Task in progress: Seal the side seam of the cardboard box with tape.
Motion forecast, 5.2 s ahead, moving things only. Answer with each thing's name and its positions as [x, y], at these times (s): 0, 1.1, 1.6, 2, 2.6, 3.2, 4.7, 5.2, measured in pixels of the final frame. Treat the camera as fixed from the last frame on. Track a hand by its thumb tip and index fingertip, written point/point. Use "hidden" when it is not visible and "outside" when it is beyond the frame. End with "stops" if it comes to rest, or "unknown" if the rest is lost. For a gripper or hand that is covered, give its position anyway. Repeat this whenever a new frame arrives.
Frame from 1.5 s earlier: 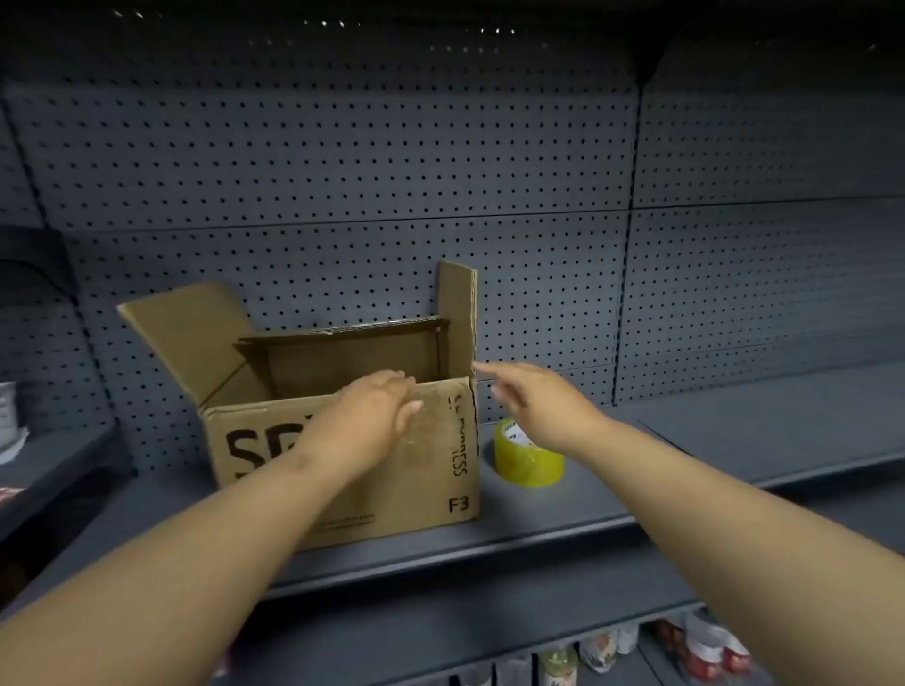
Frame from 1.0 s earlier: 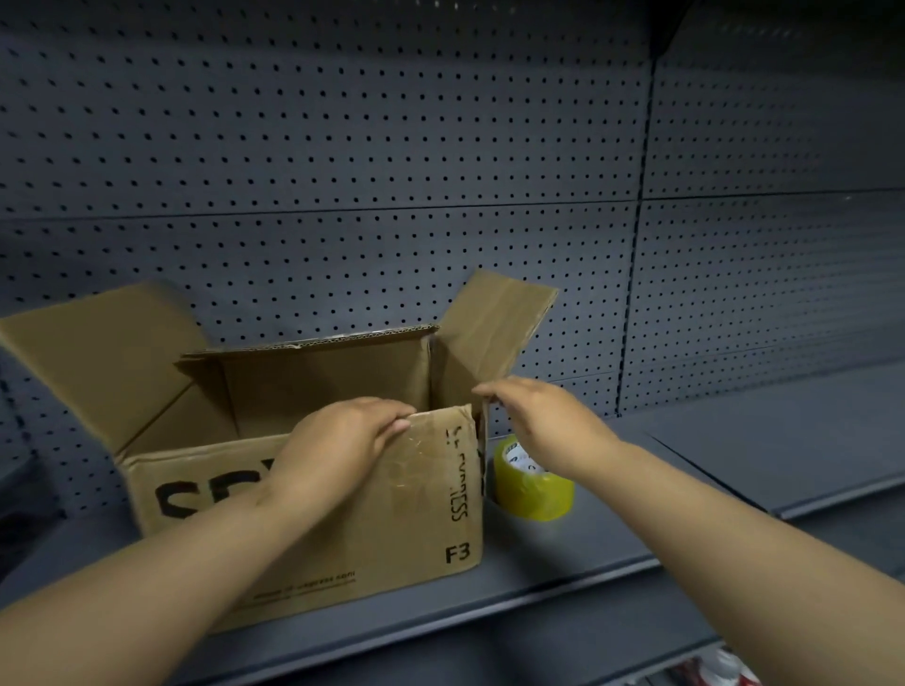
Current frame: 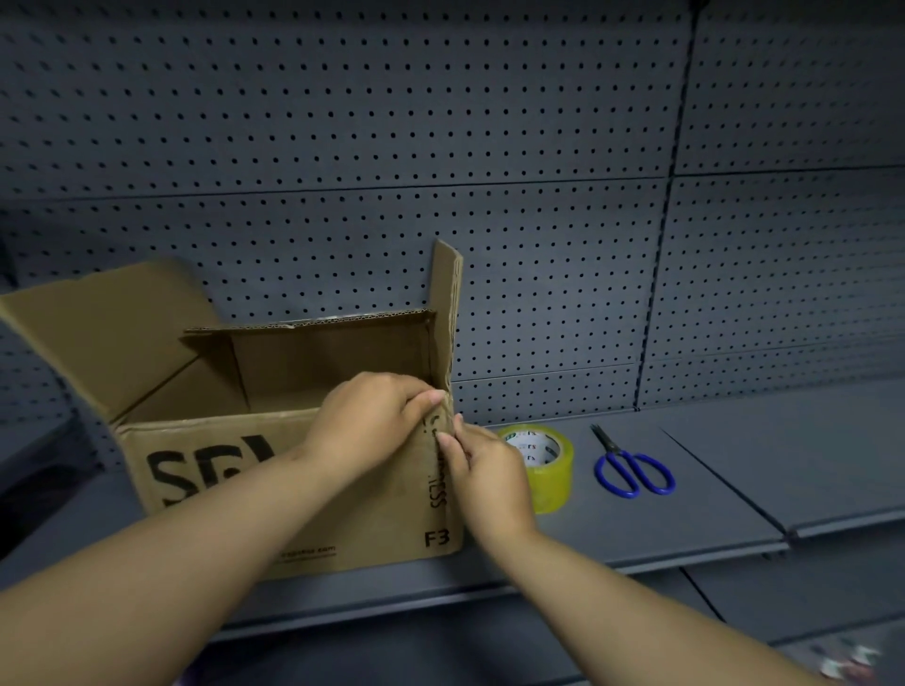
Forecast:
yellow packing tape roll: [536, 468] [528, 468] [525, 452] [569, 375] [565, 414] [474, 516] [511, 527] [508, 494]
left hand: [446, 389]/[443, 397] [462, 377]/[444, 396] [484, 391]/[477, 383] [565, 352]/[541, 307] [550, 253]/[550, 285] [468, 405]/[449, 352] [487, 425]/[422, 347] [475, 408]/[475, 377]
right hand: [445, 422]/[446, 403] [551, 450]/[532, 423] [535, 463]/[532, 446] [568, 399]/[560, 375] [600, 342]/[558, 379] [444, 528]/[460, 513] [491, 555]/[495, 528] [498, 534]/[519, 523]

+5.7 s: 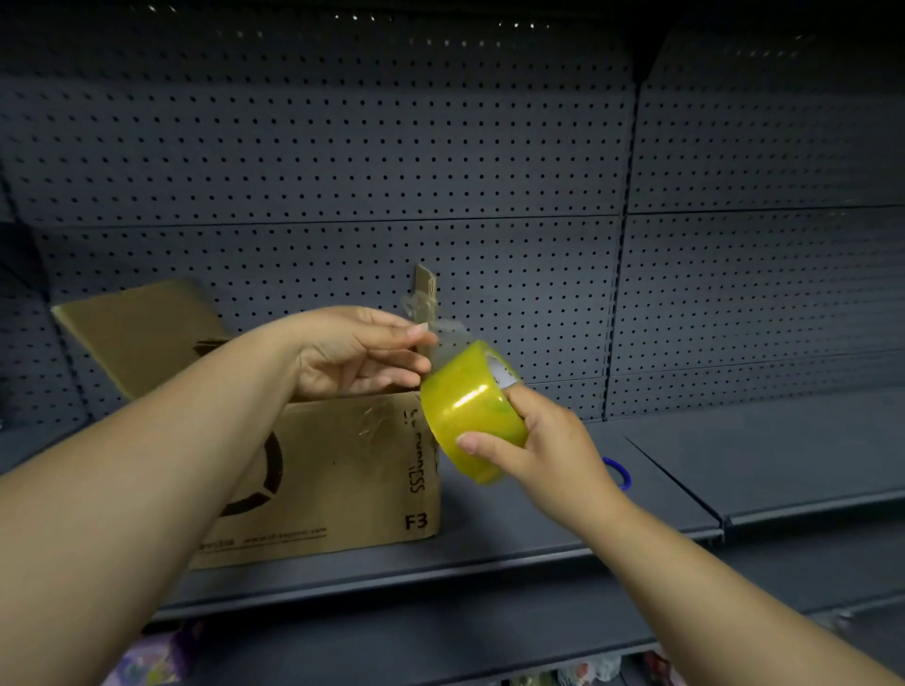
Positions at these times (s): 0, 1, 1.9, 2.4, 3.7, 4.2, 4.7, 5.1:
yellow packing tape roll: [474, 410] [428, 479] [443, 485] [440, 479] [449, 477] stops
left hand: [425, 327]/[435, 345] [423, 370]/[433, 359] [425, 388]/[418, 373] [427, 383]/[418, 381] [419, 381]/[415, 385] [430, 395]/[424, 384] [410, 392]/[453, 377] [426, 396]/[441, 388]
right hand: [450, 438]/[485, 427] [423, 494]/[448, 399] [449, 480]/[435, 483] [450, 471]/[434, 475] [459, 465]/[444, 473] [468, 459]/[450, 468] [469, 443]/[450, 459] [470, 439]/[449, 451]

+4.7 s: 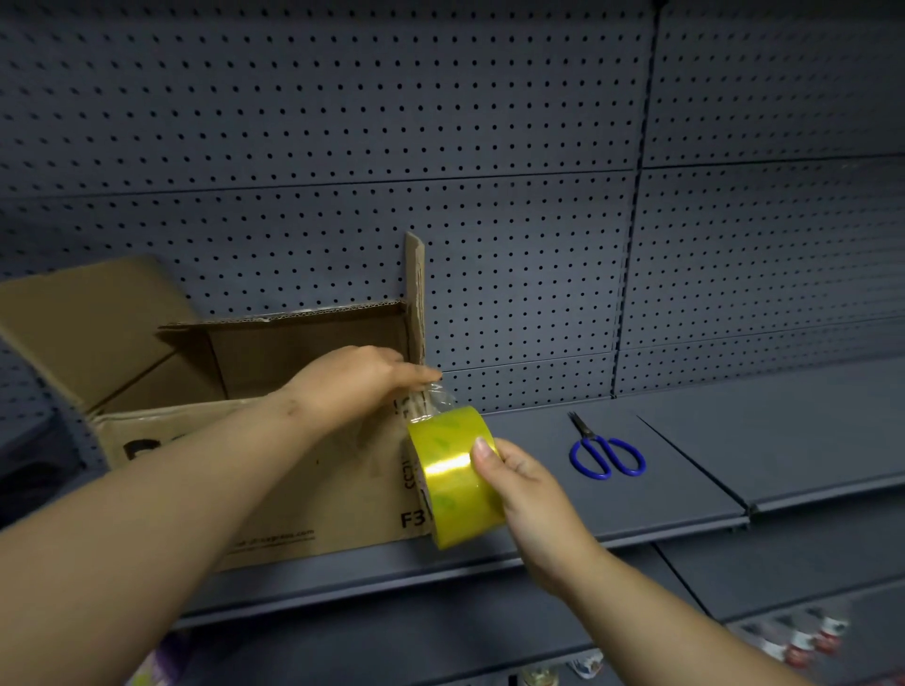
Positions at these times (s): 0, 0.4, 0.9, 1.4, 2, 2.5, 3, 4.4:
yellow packing tape roll: [457, 475] [453, 475] [452, 477] [455, 513] [458, 510] [457, 511] [457, 511] [458, 529]
left hand: [400, 379]/[449, 361] [418, 383]/[436, 373] [418, 375]/[439, 365] [408, 377]/[444, 329] [427, 389]/[433, 373] [387, 389]/[428, 378] [408, 407]/[431, 402] [400, 423]/[416, 417]
right hand: [468, 439]/[447, 457] [470, 433]/[446, 449] [484, 405]/[469, 433] [465, 438]/[472, 470] [462, 430]/[456, 461] [462, 431]/[455, 461] [458, 430]/[462, 466] [478, 420]/[489, 460]

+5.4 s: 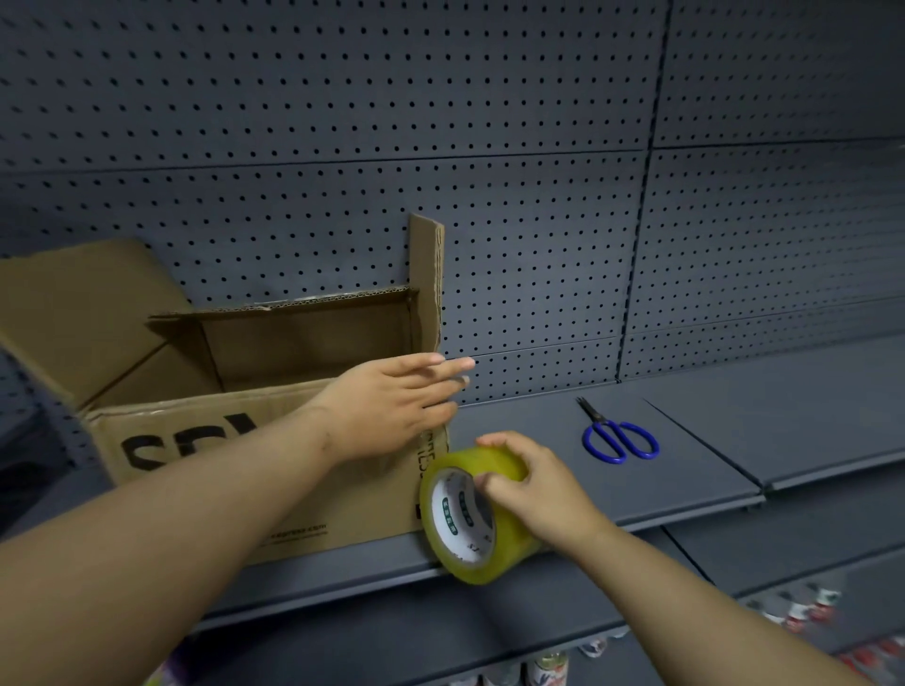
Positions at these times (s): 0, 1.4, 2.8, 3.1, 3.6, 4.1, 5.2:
left hand: [421, 411]/[440, 401] [432, 429]/[425, 439] [427, 456]/[431, 460] [406, 410]/[436, 381] [431, 362]/[427, 350] [430, 362]/[430, 361] [451, 359]/[436, 363]
right hand: [472, 473]/[470, 438] [469, 471]/[466, 427] [454, 471]/[461, 437] stops

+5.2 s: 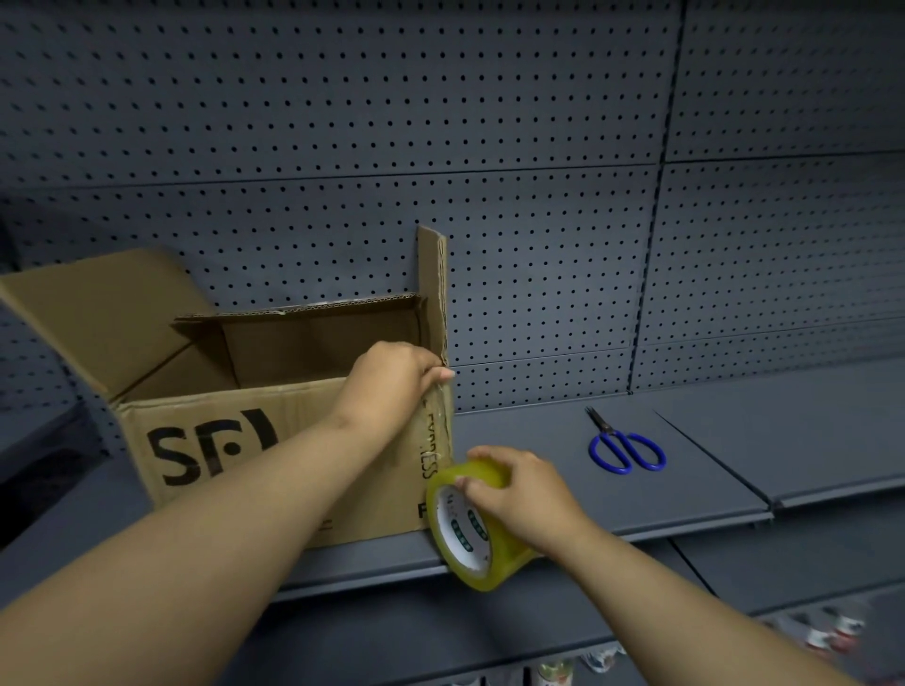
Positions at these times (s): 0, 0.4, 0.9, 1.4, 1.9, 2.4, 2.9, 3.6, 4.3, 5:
blue-handled scissors: [621, 446] [621, 446] [621, 446] [621, 446] [621, 446] [621, 446] [621, 446] [604, 441] [563, 444] [536, 437]
left hand: [454, 365]/[441, 368] [449, 360]/[433, 342] [425, 337]/[429, 338] [413, 454]/[440, 451] [440, 442]/[460, 450] [438, 435]/[462, 409] [448, 443]/[452, 481] [460, 466]/[478, 484] [465, 479]/[467, 483] [462, 470]/[466, 481]
right hand: [453, 475]/[465, 444] [454, 477]/[466, 444] [454, 475]/[466, 444] [455, 476]/[464, 446] [455, 475]/[465, 442] [454, 475]/[462, 444] [477, 466]/[464, 452] [616, 456]/[617, 450] [532, 460]/[561, 471] [501, 462]/[541, 461]

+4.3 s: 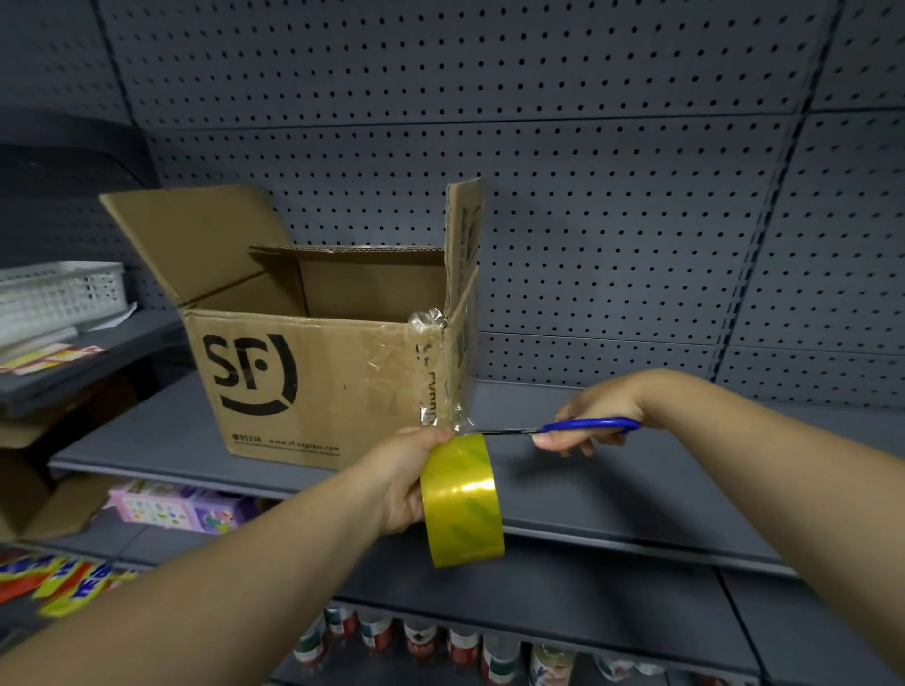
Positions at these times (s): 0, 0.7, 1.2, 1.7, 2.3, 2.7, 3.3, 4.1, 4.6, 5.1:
yellow packing tape roll: [461, 499] [467, 499] [470, 496] [475, 492] [478, 488] [473, 486] [469, 489] [444, 509] [454, 539] [558, 468]
blue-handled scissors: [563, 426] [532, 411] [533, 413] [524, 398] [521, 396] [516, 394] [514, 396] [491, 410] [492, 421] [657, 430]
left hand: [457, 437]/[457, 442] [458, 429]/[459, 439] [458, 423]/[461, 438] [458, 419]/[451, 435] [458, 417]/[455, 429] [455, 415]/[461, 425] [448, 418]/[461, 429] [438, 434]/[447, 443] [464, 459]/[465, 464] [583, 409]/[576, 407]
right hand: [529, 435]/[566, 456] [496, 429]/[544, 440] [487, 411]/[539, 441] [483, 411]/[534, 429] [473, 403]/[534, 421] [466, 401]/[527, 426] [460, 403]/[526, 426] [444, 432]/[519, 441] [454, 450]/[523, 452] [655, 434]/[674, 448]

